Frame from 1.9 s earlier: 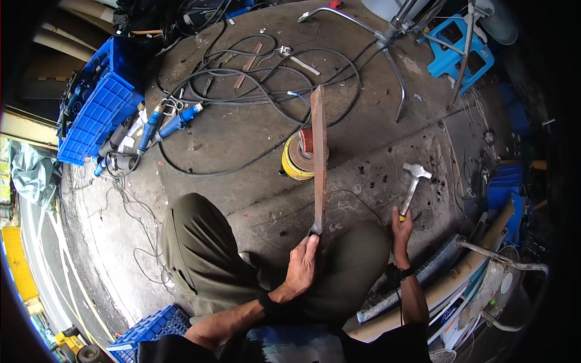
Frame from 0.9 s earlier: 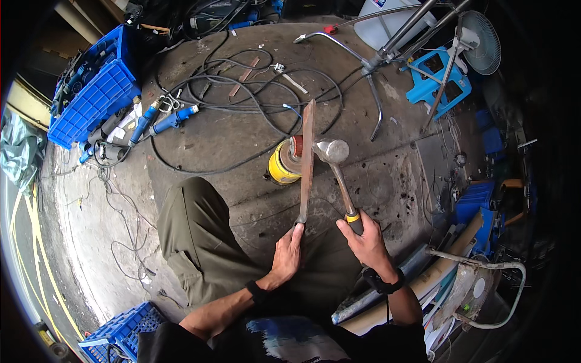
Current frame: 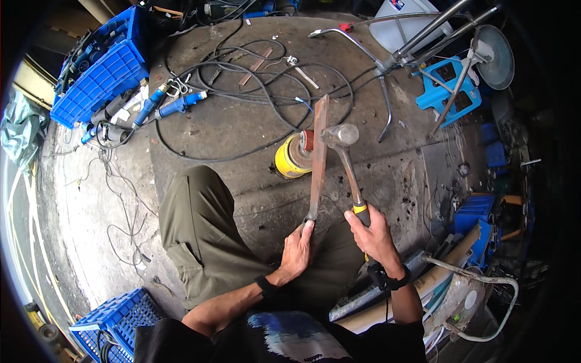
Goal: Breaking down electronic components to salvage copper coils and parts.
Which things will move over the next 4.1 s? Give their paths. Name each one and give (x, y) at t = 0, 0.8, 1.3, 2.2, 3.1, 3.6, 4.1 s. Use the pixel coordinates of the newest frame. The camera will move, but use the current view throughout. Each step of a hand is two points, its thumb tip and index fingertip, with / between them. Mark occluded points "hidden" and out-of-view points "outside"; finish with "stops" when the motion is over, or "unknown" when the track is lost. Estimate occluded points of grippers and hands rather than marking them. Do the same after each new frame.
hammer with yellow and black grip: (351, 177) (391, 169) (365, 175) (362, 171) (367, 176) (364, 178) (365, 180)
right hand: (348, 213)/(356, 220) (368, 204)/(373, 211) (356, 211)/(361, 220) (356, 208)/(363, 220) (359, 214)/(366, 224) (356, 217)/(364, 226) (355, 218)/(361, 226)

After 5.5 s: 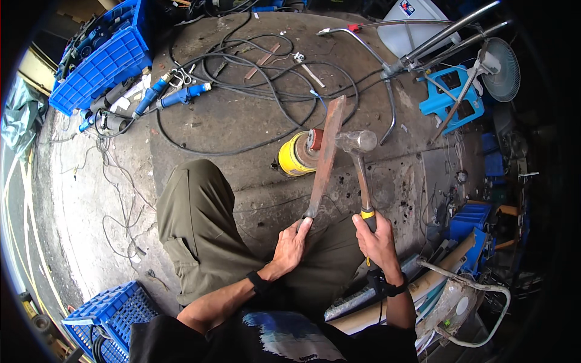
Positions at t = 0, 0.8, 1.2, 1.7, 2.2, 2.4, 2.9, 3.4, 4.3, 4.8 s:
hammer with yellow and black grip: (362, 180) (396, 167) (373, 178) (407, 177) (387, 186) (394, 182) (387, 173) (369, 168) (393, 175) (426, 175)
right hand: (355, 217)/(362, 226) (370, 202)/(375, 209) (360, 211)/(365, 219) (378, 213)/(382, 223) (371, 219)/(376, 225) (376, 218)/(379, 223) (376, 205)/(382, 211) (366, 203)/(372, 208) (376, 209)/(382, 216) (393, 214)/(398, 218)

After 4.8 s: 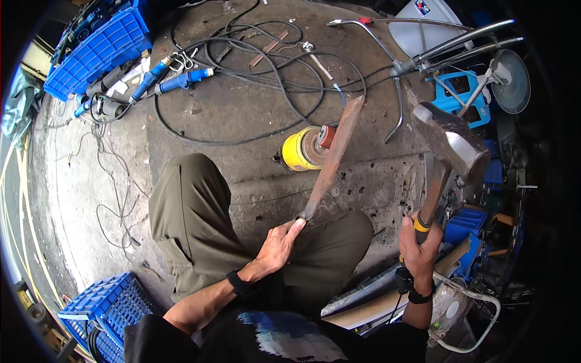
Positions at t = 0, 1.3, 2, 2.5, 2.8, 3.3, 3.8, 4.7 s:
rusty cleaver: (330, 166) (334, 162) (341, 194) (335, 197) (347, 201) (378, 190) (401, 173) (335, 152)
hammer with yellow and black grip: (437, 186) (380, 190) (395, 212) hidden hidden hidden hidden hidden
left hand: (301, 219)/(299, 230) (303, 217)/(298, 228) (300, 244)/(289, 242) (297, 250)/(283, 244) (310, 256)/(292, 245) (328, 245)/(317, 233) (339, 243)/(341, 210) (325, 152)/(323, 126)
right hand: (400, 222)/(404, 227) (370, 224)/(376, 228) (382, 235)/(383, 243) (332, 248)/(333, 246) (326, 244)/(327, 243) (400, 225)/(388, 227) (357, 201)/(345, 198) (315, 193)/(318, 206)

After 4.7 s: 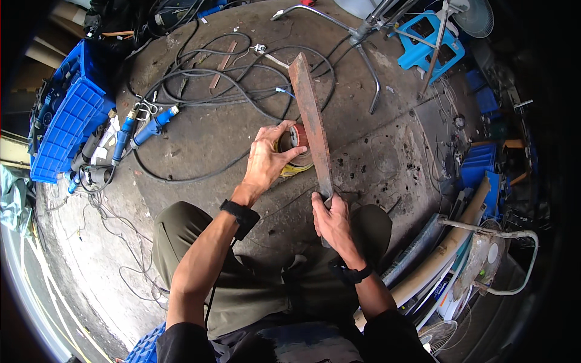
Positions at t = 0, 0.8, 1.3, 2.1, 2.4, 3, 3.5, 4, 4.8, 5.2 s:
rusty cleaver: (317, 145) (321, 140) (374, 100) (383, 144) (370, 131) (350, 110) (357, 113) (351, 119) (346, 124) (343, 121)
copper coil with blue wire: (299, 136) (293, 136) (293, 136) (293, 136) (302, 140) (312, 147) (317, 156) (320, 158) (321, 161) (321, 167)
left hand: (305, 150)/(293, 125) (263, 146)/(263, 117) (149, 123)/(146, 118) (294, 157)/(284, 120) (305, 156)/(300, 128) (298, 162)/(289, 129) (299, 174)/(295, 137) (304, 177)/(304, 141) (309, 177)/(304, 150) (307, 165)/(307, 173)
right hand: (312, 194)/(319, 206) (315, 192)/(319, 201) (344, 171)/(343, 199) (350, 197)/(351, 223) (340, 173)/(350, 194) (319, 154)/(323, 163) (315, 161)/(334, 169) (318, 154)/(328, 165) (322, 155)/(326, 167) (317, 159)/(315, 166)

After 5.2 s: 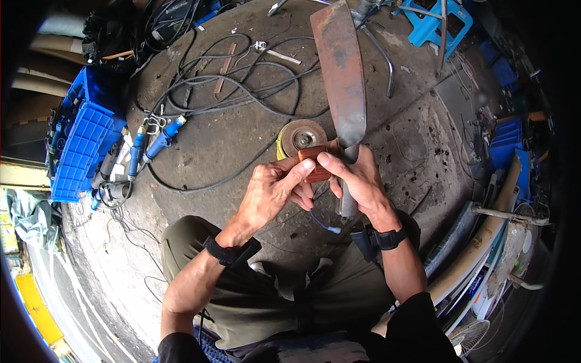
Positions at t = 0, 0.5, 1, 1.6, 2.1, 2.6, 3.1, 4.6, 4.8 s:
rusty cleaver: (347, 104) (346, 106) (350, 100) (351, 103) (348, 105) (347, 107) (345, 110) (381, 198) (381, 198)
copper coil with blue wire: (314, 164) (315, 167) (313, 166) (315, 165) (314, 164) (314, 164) (314, 166) (213, 132) (227, 131)
left hand: (309, 163)/(315, 171) (303, 156)/(313, 183) (312, 170)/(319, 170) (317, 180)/(322, 167) (317, 183)/(320, 168) (315, 179)/(320, 171) (316, 177)/(320, 177) (178, 137)/(213, 132) (189, 136)/(223, 133)
right hand: (320, 154)/(323, 162) (322, 151)/(319, 161) (322, 153)/(327, 164) (326, 153)/(335, 162) (326, 151)/(336, 161) (327, 148)/(337, 161) (327, 145)/(332, 161) (376, 225)/(375, 225) (363, 217)/(365, 218)

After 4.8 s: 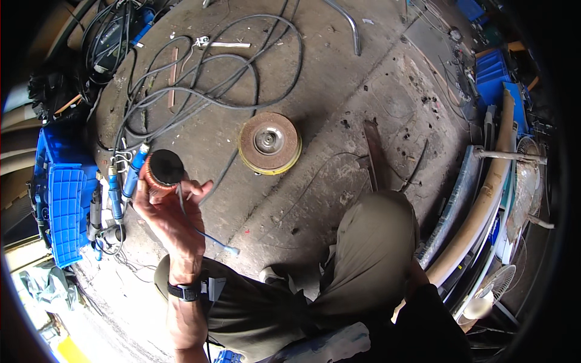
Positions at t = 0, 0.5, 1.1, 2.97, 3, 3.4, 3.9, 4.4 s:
copper coil with blue wire: (164, 171) (181, 171) (173, 214) hidden hidden hidden hidden hidden
left hand: (135, 184)/(172, 165) (147, 178)/(188, 164) (142, 204)/(178, 182) unknown
right hand: (363, 190)/(365, 189) (348, 185)/(356, 184) (373, 203)/(384, 201) unknown

